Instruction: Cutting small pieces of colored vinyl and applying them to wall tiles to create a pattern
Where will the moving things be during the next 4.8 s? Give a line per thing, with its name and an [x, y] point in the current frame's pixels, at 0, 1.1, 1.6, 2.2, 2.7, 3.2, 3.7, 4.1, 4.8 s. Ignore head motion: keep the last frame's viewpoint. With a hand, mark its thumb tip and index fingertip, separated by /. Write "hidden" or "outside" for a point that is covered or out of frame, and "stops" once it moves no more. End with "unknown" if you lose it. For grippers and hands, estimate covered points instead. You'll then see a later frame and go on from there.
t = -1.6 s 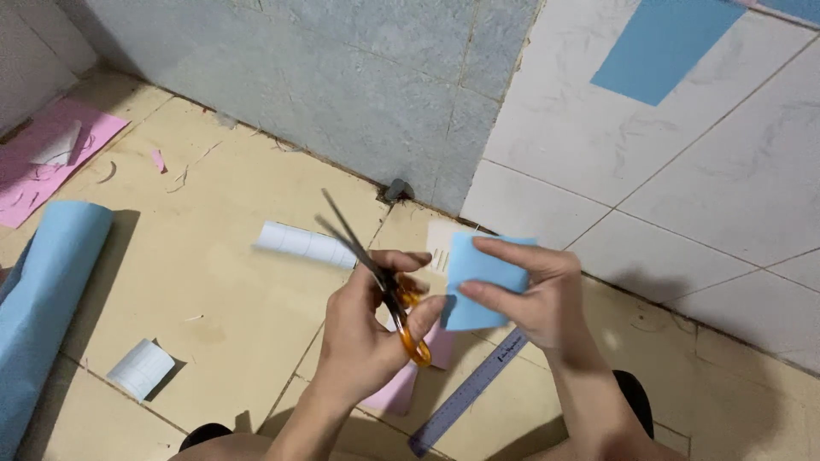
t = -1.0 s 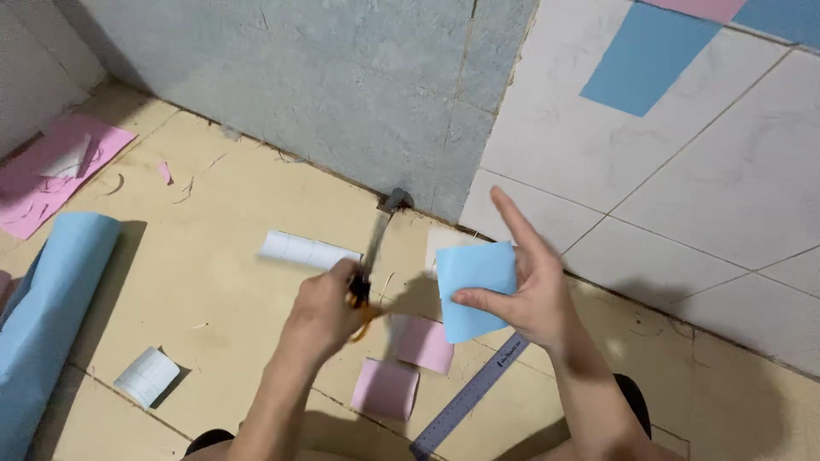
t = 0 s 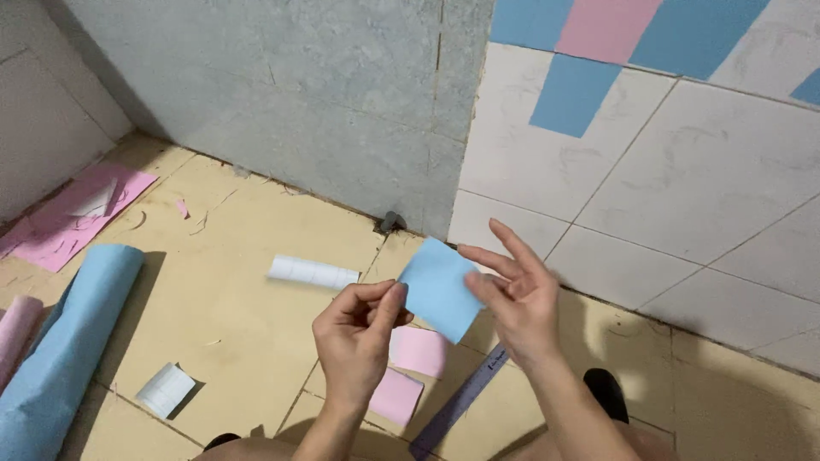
blue vinyl square: [442, 288] [503, 260] [554, 229] [778, 343] [558, 293] [467, 291] [520, 372] [492, 378] [525, 301]
right hand: [465, 289]/[490, 228] [518, 258]/[519, 243] [582, 223]/[620, 167] outside [573, 217]/[606, 190] [504, 282]/[509, 267] [545, 310]/[526, 304] [501, 323]/[498, 312] [566, 258]/[570, 263]

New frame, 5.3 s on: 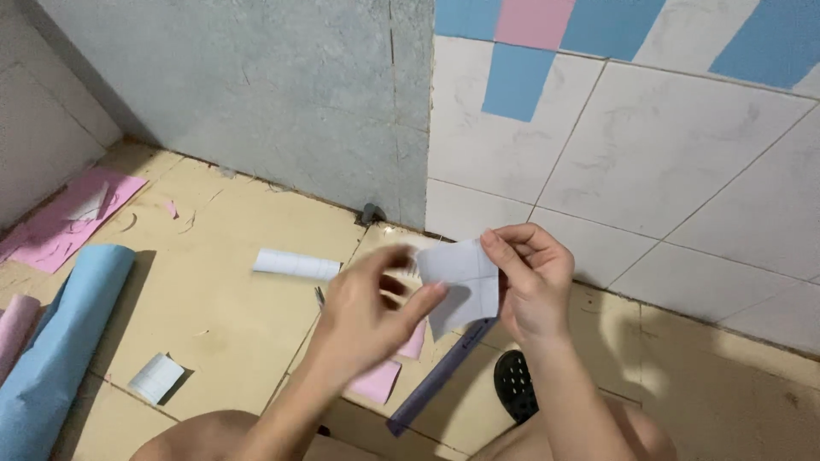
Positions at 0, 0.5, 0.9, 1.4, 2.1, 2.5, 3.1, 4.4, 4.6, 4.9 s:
orange-handled scissors: [320, 300] [320, 300] [320, 300] [320, 300] [331, 302] [405, 293] [432, 281] [427, 281] stops
blue vinyl square: [459, 284] [441, 299] [448, 304] [449, 248] [496, 237] [502, 233] [506, 229] [504, 232] stops
left hand: [434, 302]/[407, 290] [426, 275]/[410, 304] [402, 264]/[412, 269] [395, 260]/[407, 257] [333, 331]/[324, 327] [418, 310]/[409, 288] [434, 322]/[433, 285] [428, 320]/[425, 284] stops
right hand: [486, 238]/[494, 239] [451, 289]/[465, 257] [462, 294]/[479, 243] [442, 271]/[473, 244] [471, 260]/[490, 232] [478, 255]/[492, 226] [477, 257]/[489, 227] stops

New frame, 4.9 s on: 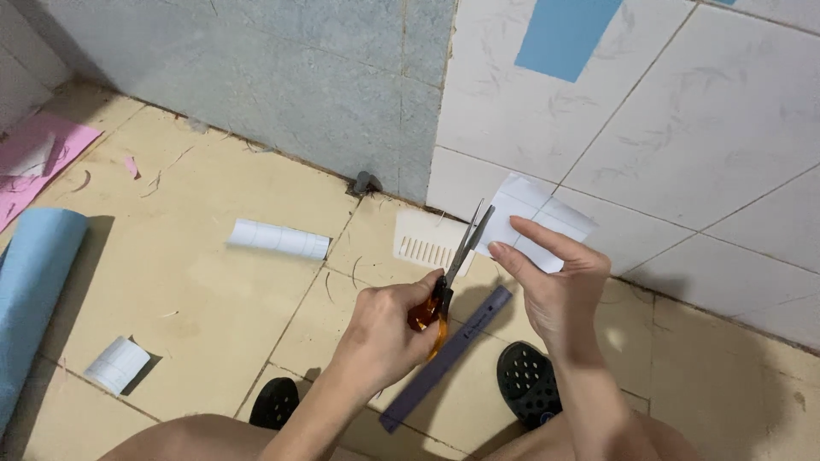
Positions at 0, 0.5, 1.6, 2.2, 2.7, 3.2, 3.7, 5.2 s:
orange-handled scissors: [443, 284] [446, 286] [300, 448] stops
blue vinyl square: [532, 223] [529, 227] [421, 289] [419, 275] [440, 259] [434, 265] [446, 291] [464, 308]
left hand: [434, 324]/[434, 281] [432, 324]/[435, 279] [396, 290]/[393, 279] [411, 265]/[413, 249] [434, 233]/[436, 206] [422, 240]/[434, 223] [432, 259]/[433, 249] [453, 283]/[450, 257]
right hand: [496, 253]/[514, 222] [491, 256]/[507, 226] [415, 315]/[415, 254] [402, 251]/[412, 241] [439, 202]/[440, 192] [434, 221]/[431, 200] [445, 247]/[428, 202] [484, 259]/[452, 194]

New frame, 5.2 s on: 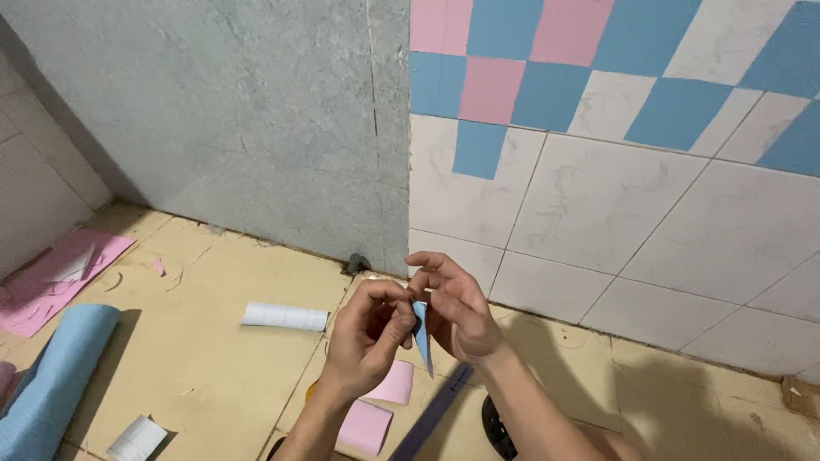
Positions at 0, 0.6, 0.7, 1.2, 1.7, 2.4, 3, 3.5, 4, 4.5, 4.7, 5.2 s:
blue vinyl square: [420, 333] [416, 338] [415, 338] [409, 304] [361, 302] [389, 303] [373, 291] [460, 281] [581, 190] [589, 173] stops
white backing paper: hidden hidden hidden [428, 300] [425, 295] [420, 289] [405, 328] hidden hidden hidden hidden hidden
left hand: [413, 316]/[409, 300] [411, 319]/[418, 306] [411, 318]/[418, 310] [384, 305]/[381, 308] [340, 286]/[335, 272] [366, 303]/[354, 285] [370, 307]/[336, 279] [466, 305]/[443, 254] [562, 170]/[552, 160] [568, 148]/[563, 154] stops
right hand: [428, 298]/[407, 259] [418, 313]/[410, 255] [418, 314]/[411, 254] [442, 289]/[441, 242] [435, 286]/[423, 265] [423, 313]/[415, 289] [413, 325]/[414, 322] [510, 282]/[482, 253] [604, 186]/[638, 159] [613, 158]/[639, 164] stops

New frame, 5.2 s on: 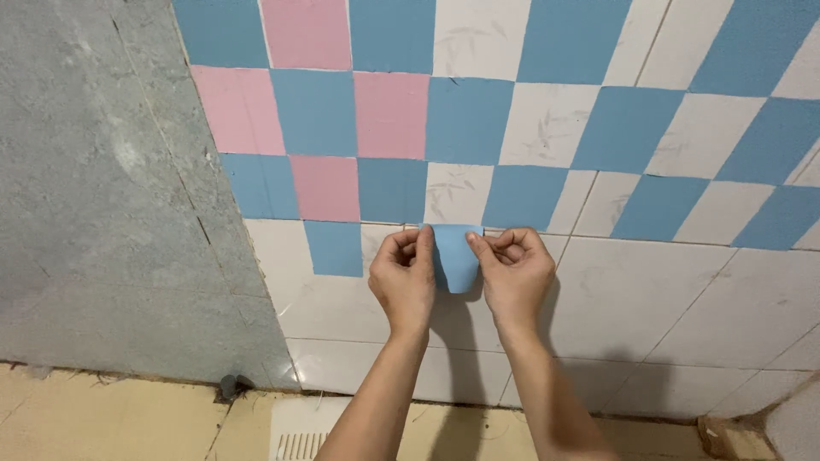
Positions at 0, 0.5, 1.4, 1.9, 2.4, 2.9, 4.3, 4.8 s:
blue vinyl square: [456, 256] [455, 256] [449, 255] [448, 252] [450, 253] [450, 255] outside [266, 454]
left hand: [431, 231]/[426, 238] [434, 231]/[411, 240] [437, 277]/[406, 274] [430, 279]/[404, 278] [431, 280]/[406, 280] [429, 295]/[407, 283] outside outside/[234, 456]
right hand: [472, 237]/[497, 247] [472, 235]/[499, 249] [454, 269]/[484, 268] [461, 275]/[481, 279] [464, 286]/[486, 289] [515, 276]/[473, 272] outside/[298, 441] [293, 450]/[321, 367]

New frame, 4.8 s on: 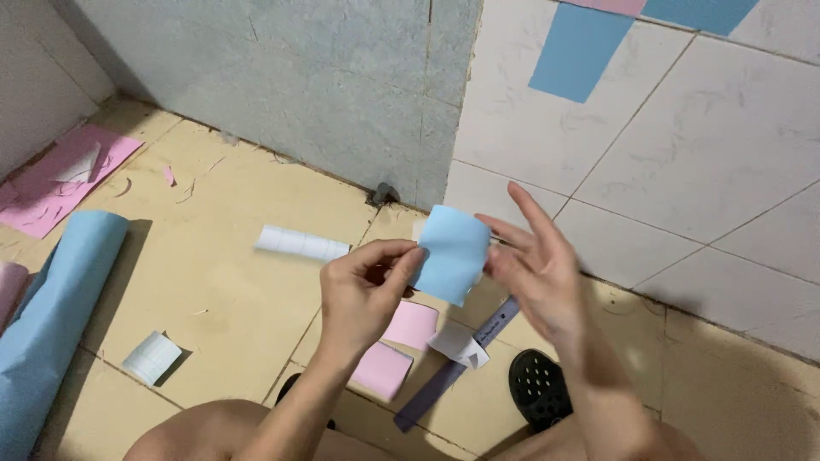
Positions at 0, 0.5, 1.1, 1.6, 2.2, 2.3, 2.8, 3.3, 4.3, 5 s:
orange-handled scissors: hidden [355, 344] [369, 278] [469, 289] [467, 285] [467, 286] [465, 285] [463, 283] [460, 283] [437, 269]
blue vinyl square: [452, 254] [471, 248] [522, 236] [518, 242] [517, 243] [517, 244] [515, 246] [511, 248] [507, 252] [521, 239]
left hand: [424, 257]/[422, 246] [385, 281]/[370, 274] [368, 309]/[359, 287] [466, 332]/[467, 287] [466, 326]/[467, 286] [465, 326]/[466, 288] [470, 321]/[462, 282] [469, 318]/[463, 281] [461, 318]/[450, 274] [445, 308]/[435, 252]
right hand: [481, 258]/[508, 191] [462, 261]/[482, 224] [511, 259]/[535, 224] [510, 263]/[521, 236] [509, 265]/[522, 237] [510, 264]/[521, 240] [505, 267]/[517, 239] [502, 267]/[513, 240] [499, 269]/[509, 245] [522, 254]/[532, 222]

